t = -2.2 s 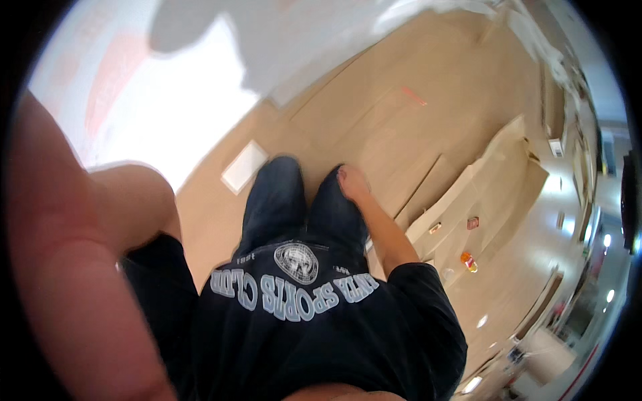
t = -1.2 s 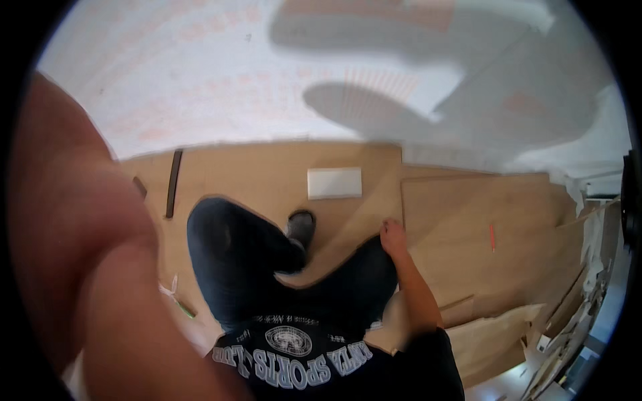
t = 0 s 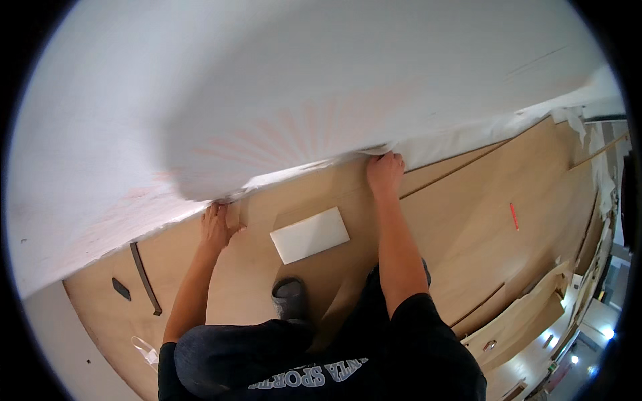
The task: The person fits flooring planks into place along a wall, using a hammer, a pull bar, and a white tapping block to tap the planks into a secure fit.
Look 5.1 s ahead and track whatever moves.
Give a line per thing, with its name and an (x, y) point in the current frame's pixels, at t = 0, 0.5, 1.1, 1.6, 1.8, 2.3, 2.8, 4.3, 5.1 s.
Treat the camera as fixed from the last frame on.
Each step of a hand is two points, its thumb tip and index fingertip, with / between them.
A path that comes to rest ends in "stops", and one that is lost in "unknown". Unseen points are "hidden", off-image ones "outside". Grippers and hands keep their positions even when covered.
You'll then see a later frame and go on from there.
right hand: (377, 157)/(385, 159) (374, 153)/(382, 158) (375, 149)/(380, 157) (379, 147)/(380, 155) (381, 144)/(379, 153) stops

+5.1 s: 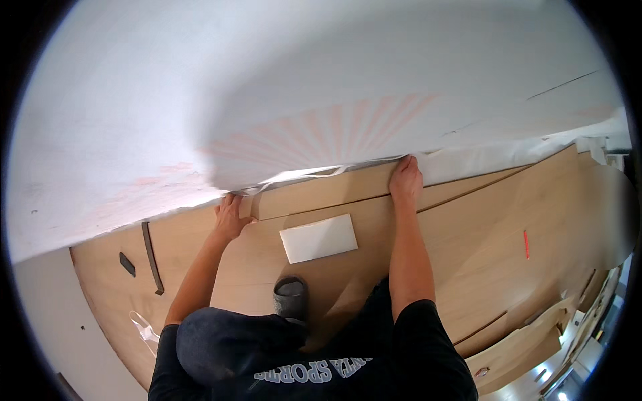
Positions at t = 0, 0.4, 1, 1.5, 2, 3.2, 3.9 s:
narrow wooden flooring plank: (279, 202) (285, 199) (270, 200) (258, 201) (260, 203) (259, 201) (239, 207)
left hand: (254, 221)/(243, 194) (254, 220)/(243, 193) (257, 217)/(242, 196) (281, 207)/(293, 215) (281, 207)/(293, 215) (273, 205)/(288, 213) (251, 210)/(267, 213)
right hand: (407, 157)/(406, 164) (413, 154)/(409, 158) (403, 180)/(398, 177) (387, 181)/(385, 183) (388, 180)/(386, 180) (397, 164)/(393, 154) (397, 170)/(402, 157)

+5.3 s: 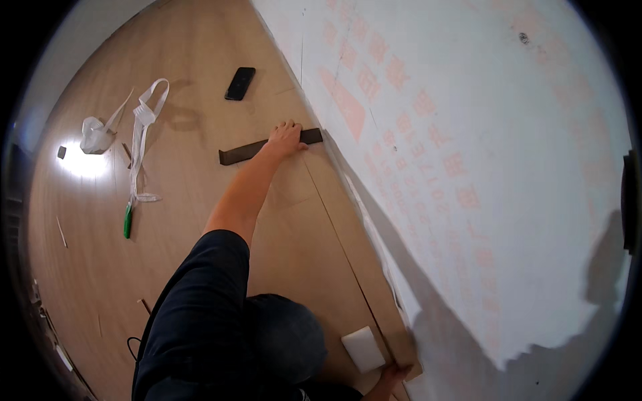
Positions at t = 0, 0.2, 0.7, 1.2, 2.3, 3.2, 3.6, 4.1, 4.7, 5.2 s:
narrow wooden flooring plank: (346, 221) (345, 219) (355, 248) (365, 264) (365, 263) (363, 256) (364, 255) (364, 253) (360, 246) (365, 248)
dark metal pull bar: (269, 146) (271, 141) (262, 210) (261, 235) stops
left hand: (307, 149)/(298, 131) (306, 142)/(299, 127) (284, 201)/(280, 186) (351, 250)/(345, 261) (351, 249)/(350, 260) (356, 243)/(350, 256) stops
right hand: (415, 365)/(411, 354) (413, 366)/(410, 356) (398, 346)/(397, 339) (397, 344)/(398, 339) (401, 348)/(399, 343) (403, 346)/(404, 338) (399, 349)/(402, 342) (403, 348)/(405, 339) (424, 374)/(426, 362) (427, 375)/(428, 363)

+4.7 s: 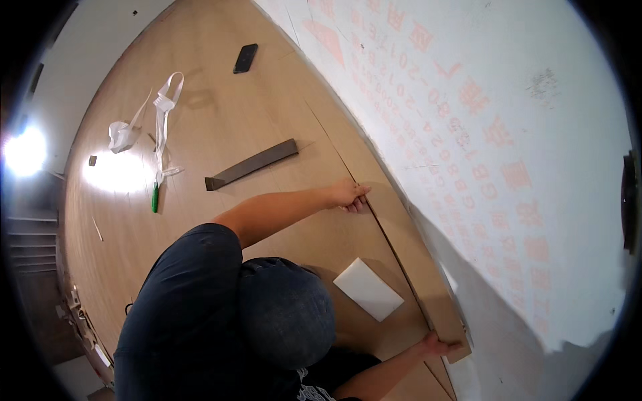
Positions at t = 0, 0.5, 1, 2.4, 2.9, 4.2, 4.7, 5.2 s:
narrow wooden flooring plank: (379, 190) (390, 191) (387, 191) outside outside hidden hidden hidden
left hand: (370, 187)/(362, 203) (372, 187)/(366, 202) (369, 185)/(368, 193) (307, 235)/(313, 237) (276, 172)/(283, 156) (272, 102)/(274, 95) (277, 83)/(281, 72) (275, 85)/(279, 71)
right hand: (462, 343)/(465, 329) (466, 344)/(467, 330) (468, 347)/(467, 336) outside outside (334, 222)/(347, 213) (304, 57)/(306, 53) (303, 51)/(306, 51)

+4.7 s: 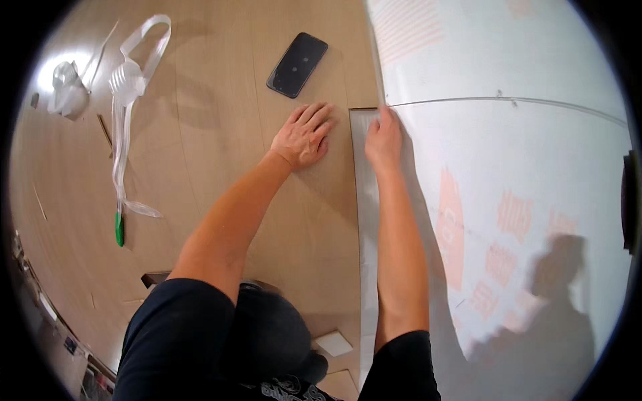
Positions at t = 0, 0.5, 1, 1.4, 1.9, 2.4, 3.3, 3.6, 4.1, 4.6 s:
white tapping block: (334, 344) (334, 344) (334, 344) (334, 344) (333, 338) (255, 325) stops
left hand: (322, 138)/(333, 120) (319, 143)/(333, 121) (317, 141)/(331, 119) (315, 140)/(323, 126) (301, 119)/(318, 105) (223, 206)/(240, 195) (234, 268)/(243, 254) (234, 269)/(244, 255) (230, 271)/(240, 258) (248, 292)/(255, 276)
right hand: (373, 121)/(378, 108) (373, 101)/(374, 95) (359, 105)/(370, 92) (325, 165)/(333, 146) (328, 329)/(344, 330) (320, 338)/(324, 335) (322, 360)/(314, 364) (322, 365)/(309, 368) (323, 366)/(312, 363) (322, 372)/(321, 366)

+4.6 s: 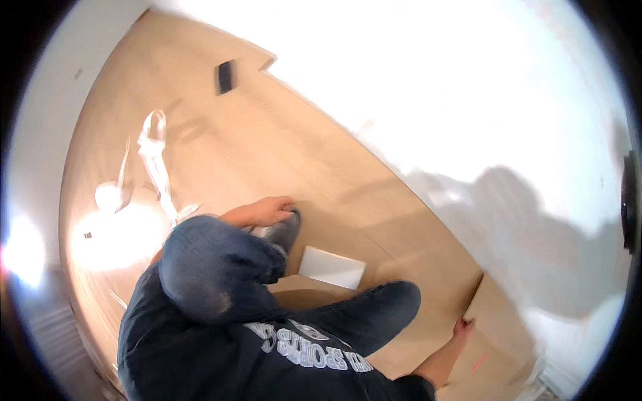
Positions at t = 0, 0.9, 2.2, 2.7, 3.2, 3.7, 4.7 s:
wide wooden flooring plank: (499, 331) (384, 238) (409, 213) stops
red pencil: (478, 362) (478, 362) (478, 362) (474, 371) (427, 388) (352, 375) (416, 247)
metal try square: (356, 386) (356, 386) (356, 386) (356, 386) (356, 386) (350, 384) (399, 242)
left hand: (286, 216)/(290, 205) (266, 166)/(270, 161) (284, 205)/(290, 193) (272, 246)/(273, 228) (270, 227)/(275, 211) (236, 205)/(244, 193) (247, 211)/(253, 189)
right hand: (474, 317)/(469, 311) (371, 239)/(379, 234) (414, 364)/(421, 364) (465, 368)/(472, 371) (411, 381)/(414, 380) (348, 361)/(344, 365) (401, 243)/(405, 238)

